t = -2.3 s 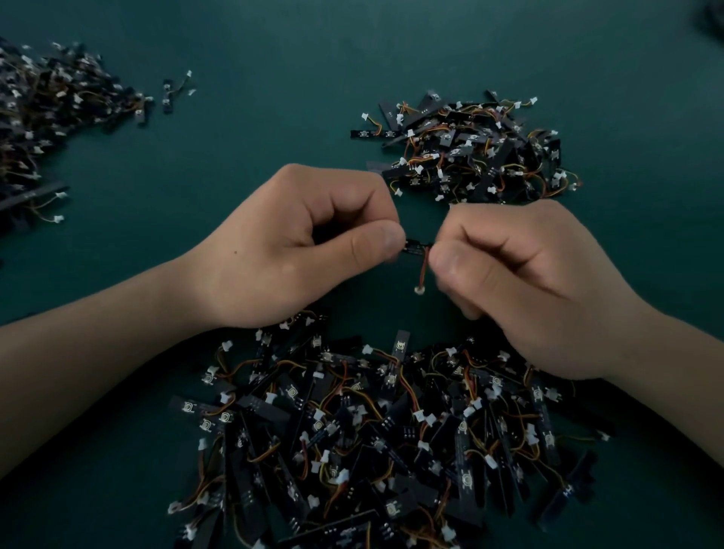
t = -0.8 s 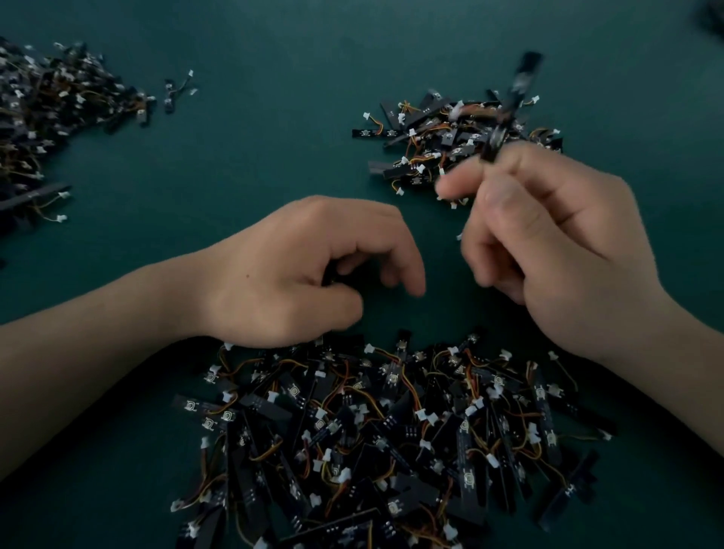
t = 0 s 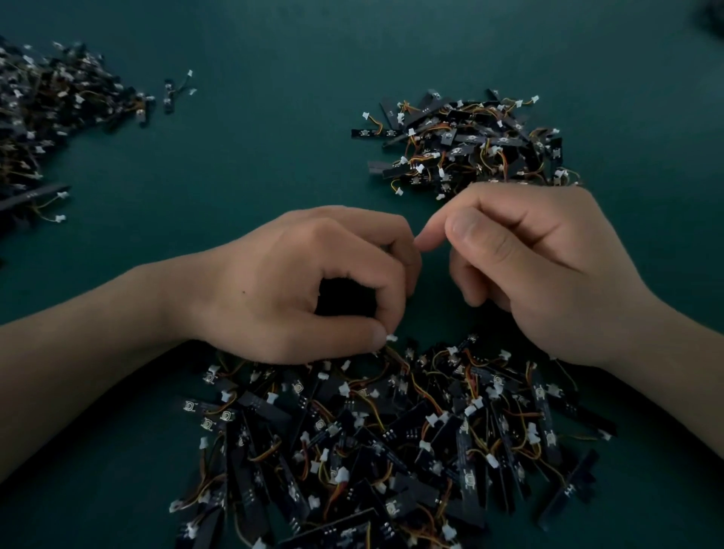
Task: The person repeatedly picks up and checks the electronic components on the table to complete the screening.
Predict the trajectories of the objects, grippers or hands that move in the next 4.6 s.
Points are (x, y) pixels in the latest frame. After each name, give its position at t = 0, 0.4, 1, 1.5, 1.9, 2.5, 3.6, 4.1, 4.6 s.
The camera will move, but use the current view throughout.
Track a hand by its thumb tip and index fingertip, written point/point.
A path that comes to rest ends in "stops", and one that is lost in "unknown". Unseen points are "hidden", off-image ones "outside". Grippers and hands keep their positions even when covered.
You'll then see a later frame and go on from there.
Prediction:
black circuit strip with wired connector: (396, 364) (429, 279) (433, 256) (414, 242) (417, 251) (416, 261) hidden hidden hidden
black circuit strip with wired connector: hidden (382, 355) (382, 355) (382, 355) (382, 355) (382, 355) (382, 355) (416, 279) (423, 258)
left hand: (383, 330)/(375, 334) (391, 248)/(380, 263) (409, 267)/(401, 292) (392, 231)/(386, 274) (393, 233)/(359, 277) (396, 240)/(361, 278) (377, 347)/(413, 334) (403, 263)/(409, 267) (402, 236)/(399, 250)
right hand: (452, 208)/(422, 246) (429, 271)/(421, 299) (439, 233)/(436, 304) (445, 226)/(435, 274) (428, 241)/(447, 284) (427, 254)/(468, 301) (453, 205)/(433, 265) (423, 241)/(457, 309) (430, 256)/(454, 284)

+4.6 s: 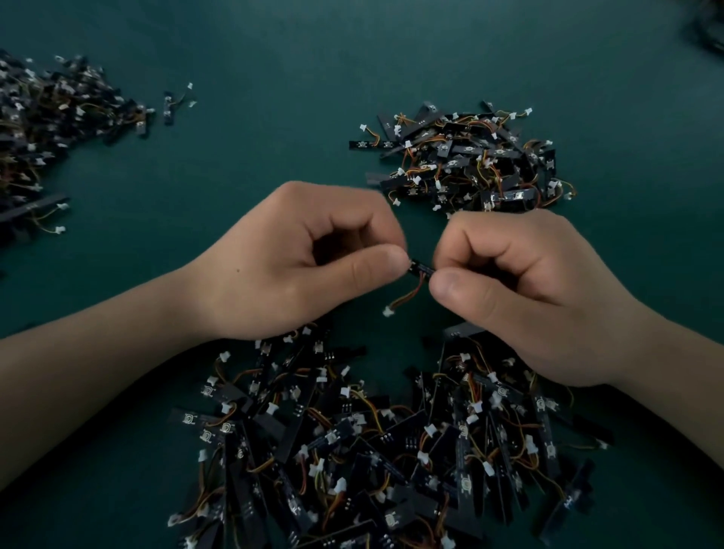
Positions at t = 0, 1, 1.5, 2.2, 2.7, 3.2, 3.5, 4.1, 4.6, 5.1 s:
black circuit strip with wired connector: (421, 269) (411, 261) (404, 266) hidden hidden hidden hidden hidden hidden hidden
black circuit strip with wired connector: (466, 329) (466, 329) (466, 329) (466, 329) (441, 320) (415, 253) (422, 258) (419, 269) (416, 271) (486, 121)
left hand: (400, 248)/(397, 261) (395, 254)/(361, 278) (385, 253)/(348, 277) (407, 352)/(433, 322) (423, 312)/(422, 313) (400, 238)/(382, 260) (403, 256)/(364, 283) (402, 257)/(360, 286) (398, 258)/(353, 286) (410, 302)/(381, 313)
right hand: (427, 268)/(451, 295) (431, 256)/(449, 279) (418, 266)/(444, 286) (456, 207)/(435, 199) (447, 226)/(418, 220) (434, 236)/(438, 275) (435, 244)/(443, 279) (424, 261)/(446, 290) (421, 261)/(447, 293) (483, 188)/(453, 229)

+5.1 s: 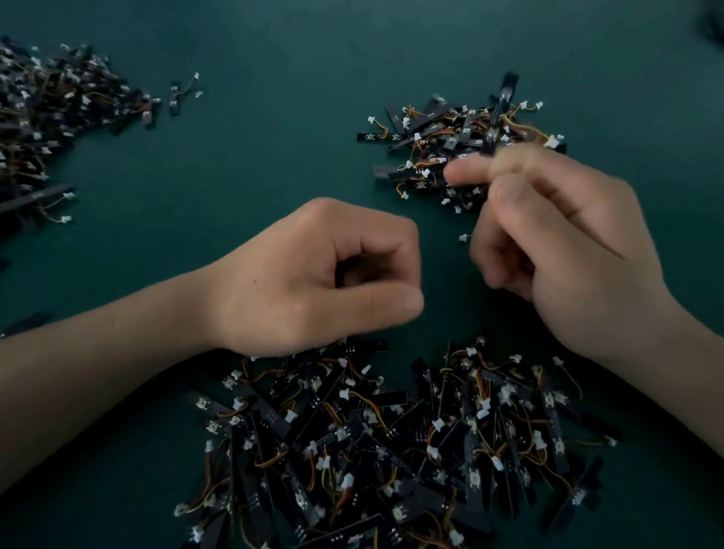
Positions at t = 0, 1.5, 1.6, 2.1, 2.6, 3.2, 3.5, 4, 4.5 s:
black circuit strip with wired connector: hidden (435, 240) (436, 240) (430, 256) (431, 269) (452, 237) hidden hidden hidden
black circuit strip with wired connector: hidden (414, 352) (414, 352) (414, 352) (414, 352) (414, 352) (416, 321) (419, 265) (445, 241)
left hand: (419, 295)/(389, 307) (416, 237)/(395, 275) (418, 231)/(402, 271) (413, 238)/(376, 282) (410, 242)/(373, 286) (401, 215)/(401, 270) (425, 341)/(447, 299) (422, 261)/(420, 263) (410, 221)/(408, 245)
right hand: (495, 180)/(463, 222) (466, 219)/(445, 285) (462, 224)/(453, 291) (448, 245)/(445, 287) (442, 262)/(445, 301) (467, 229)/(519, 291) (451, 223)/(417, 205) (464, 218)/(477, 283) (479, 232)/(482, 281)

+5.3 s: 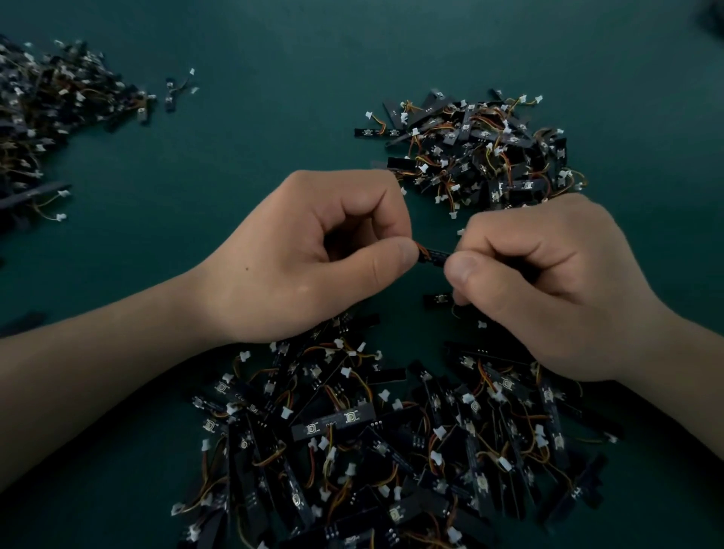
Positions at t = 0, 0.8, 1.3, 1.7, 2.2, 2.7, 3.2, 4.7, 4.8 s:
black circuit strip with wired connector: (433, 257) (536, 129) hidden hidden hidden hidden hidden hidden hidden
black circuit strip with wired connector: (449, 299) (449, 299) (449, 299) (444, 293) (432, 232) (435, 218) (437, 221) (435, 227) (461, 167)
left hand: (408, 241)/(383, 261) (422, 298)/(453, 277) (437, 317)/(448, 282) (423, 282)/(427, 281) (416, 219)/(421, 217) (409, 217)/(397, 236) (410, 215)/(390, 239) (389, 199)/(382, 232) (330, 213)/(320, 235)
right hand: (447, 245)/(469, 298) (481, 197)/(430, 191) (471, 204)/(432, 210) (481, 205)/(444, 225) (448, 216)/(442, 238) (459, 199)/(452, 228) (461, 196)/(452, 220) (467, 209)/(488, 280) (488, 183)/(477, 239)

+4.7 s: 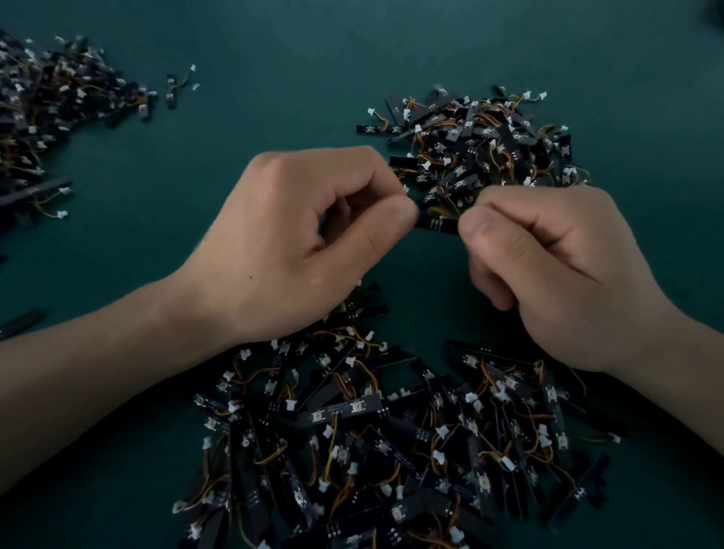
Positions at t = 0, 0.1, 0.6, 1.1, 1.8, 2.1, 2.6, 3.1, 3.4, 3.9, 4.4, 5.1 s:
black circuit strip with wired connector: (438, 224) (463, 164) hidden hidden hidden hidden hidden hidden hidden hidden hidden hidden
black circuit strip with wired connector: hidden hidden (407, 303) (412, 290) (398, 253) (406, 262) (411, 264) (410, 272) (417, 273) (490, 239) (573, 199) (573, 199)
black circuit strip with wired connector: hidden hidden hidden hidden hidden hidden hidden hidden hidden (395, 308) (426, 254) (429, 257)
left hand: (392, 197)/(385, 230) (332, 211)/(322, 233) (341, 261)/(406, 259) (407, 278)/(379, 284) (414, 259)/(399, 269) (380, 253)/(366, 300) (385, 247)/(340, 289) (384, 255)/(332, 296) (393, 249)/(355, 291) (403, 300)/(397, 300) (405, 252)/(401, 250) (401, 238)/(384, 275)
right hand: (470, 206)/(491, 279) (492, 180)/(480, 237) (447, 226)/(430, 241) (412, 277)/(423, 286) (428, 241)/(433, 284) (423, 248)/(427, 280) (422, 261)/(450, 300) (424, 273)/(470, 320) (434, 268)/(480, 321) (450, 235)/(430, 261) (439, 251)/(443, 292) (455, 251)/(443, 301)

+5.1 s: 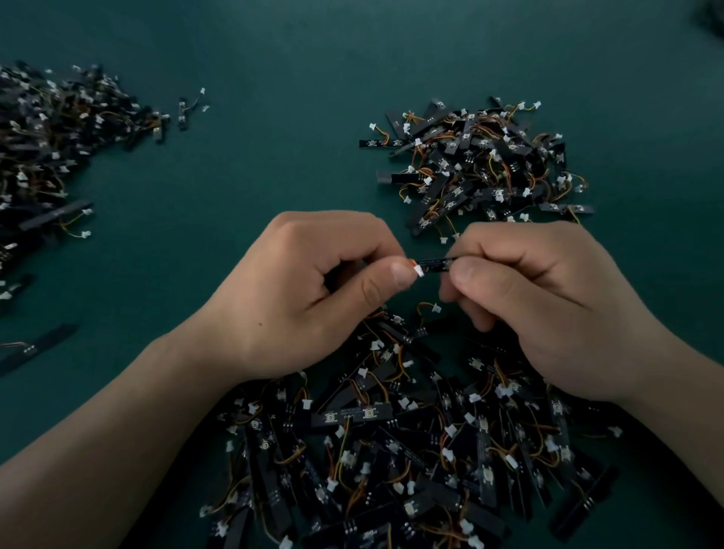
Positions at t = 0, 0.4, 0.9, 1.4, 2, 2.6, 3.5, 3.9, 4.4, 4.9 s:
black circuit strip with wired connector: (433, 266) (421, 275) (418, 283) (418, 291) hidden hidden hidden hidden hidden hidden
black circuit strip with wired connector: (430, 326) (430, 326) hidden hidden (420, 329) (420, 289) (425, 277) (418, 285) (420, 289) hidden
left hand: (406, 249)/(391, 283) (394, 265)/(375, 294) (395, 272)/(359, 301) (393, 276)/(367, 304) (406, 326)/(420, 306) (409, 293)/(410, 277) (403, 269)/(389, 288) (405, 276)/(382, 294) (392, 270)/(391, 293) (369, 308)/(381, 304)
right hand: (457, 259)/(447, 307) (443, 262)/(442, 316) (429, 274)/(443, 322) (431, 286)/(493, 335) (470, 232)/(438, 174) (427, 269)/(444, 315) (451, 262)/(454, 314) (434, 269)/(470, 325) (439, 273)/(491, 330) (471, 231)/(460, 271)

